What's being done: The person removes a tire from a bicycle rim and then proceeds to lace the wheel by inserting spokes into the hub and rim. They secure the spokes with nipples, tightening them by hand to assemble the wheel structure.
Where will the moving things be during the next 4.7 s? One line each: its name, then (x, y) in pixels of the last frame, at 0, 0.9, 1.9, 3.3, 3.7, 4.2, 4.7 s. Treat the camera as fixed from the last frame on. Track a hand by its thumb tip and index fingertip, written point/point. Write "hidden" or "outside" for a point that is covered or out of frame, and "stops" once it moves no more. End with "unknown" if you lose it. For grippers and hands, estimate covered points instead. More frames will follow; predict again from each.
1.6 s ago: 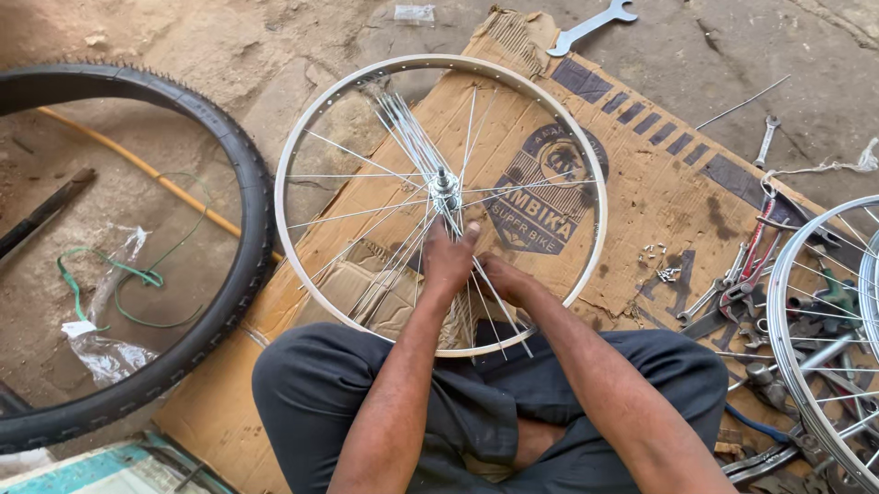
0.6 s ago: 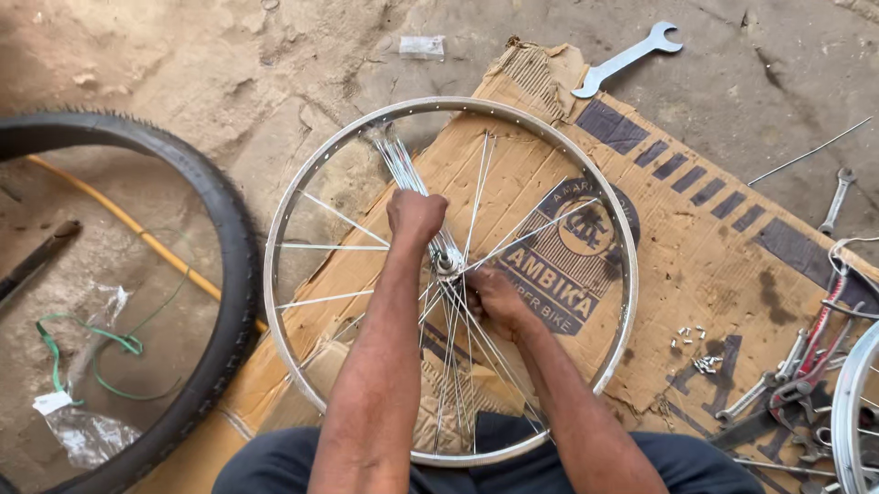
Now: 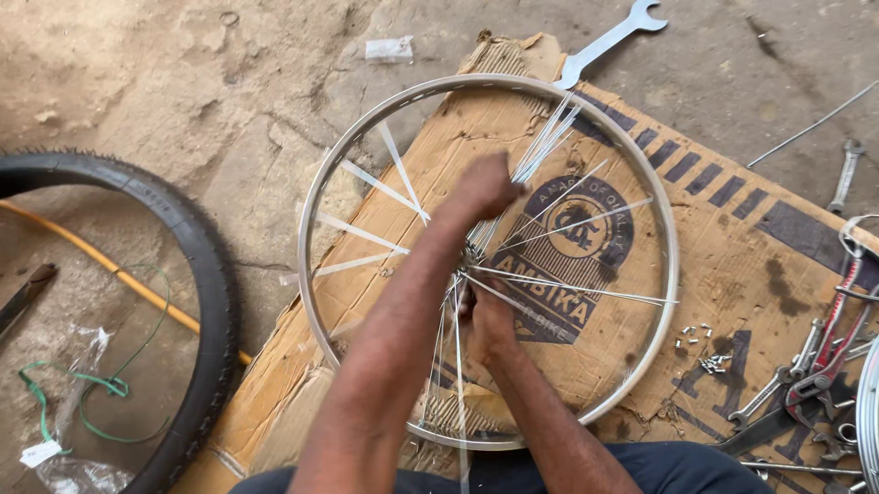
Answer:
partly laced silver bicycle wheel: (481, 263) (486, 264) (456, 274) (463, 368) (431, 337) (429, 292) (431, 304)
left hand: (525, 191)/(502, 170) (461, 346)/(455, 335) (470, 317)/(467, 309) (534, 464)/(533, 480) (535, 437)/(535, 437) (537, 407)/(534, 409) (542, 422)/(532, 414)
right hand: (474, 271)/(470, 280) (493, 330)/(491, 331) (523, 256)/(519, 269) (671, 454)/(667, 462) (650, 445)/(642, 430) (593, 465)/(588, 453) (554, 460)/(559, 452)

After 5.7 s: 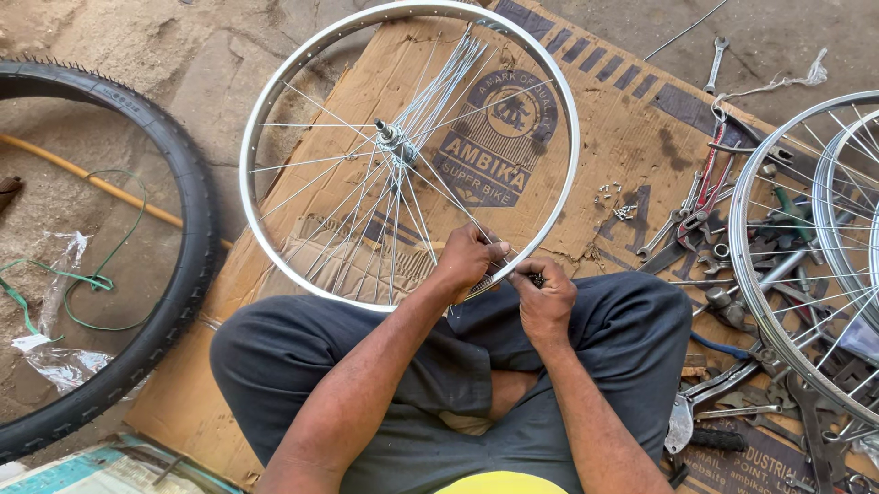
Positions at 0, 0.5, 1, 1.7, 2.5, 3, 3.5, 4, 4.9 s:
handful of small metal spoke nipples: (537, 280) hidden hidden hidden hidden (534, 273) (567, 255) (565, 253) hidden
left hand: (506, 242)/(497, 243) (512, 251)/(506, 253) (511, 255)/(497, 257) (515, 253)/(506, 257) (511, 254)/(505, 257) (511, 240)/(500, 254) (508, 249)/(498, 265) (506, 261)/(494, 278) (508, 241)/(497, 239)
right hand: (512, 270)/(519, 269) (513, 269)/(521, 264) (510, 274)/(516, 271) (519, 272)/(522, 266) (518, 270)/(519, 264) (510, 273)/(515, 264) (570, 245)/(565, 238) (579, 238)/(577, 230) (542, 248)/(544, 241)

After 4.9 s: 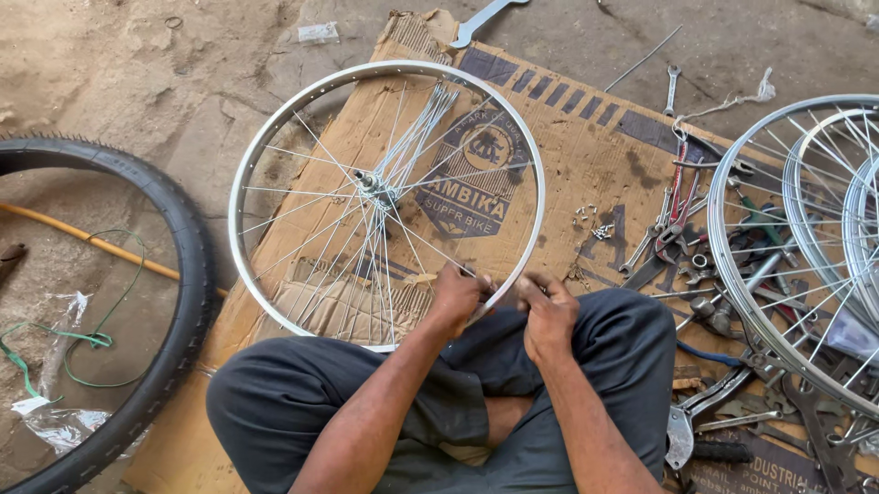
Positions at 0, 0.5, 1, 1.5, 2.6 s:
left hand: (489, 275)/(479, 274) (495, 275)/(478, 272) (495, 275)/(478, 274) (496, 276)/(482, 276) (501, 280)/(497, 290)
right hand: (522, 280)/(523, 274) (506, 299)/(512, 290) stops

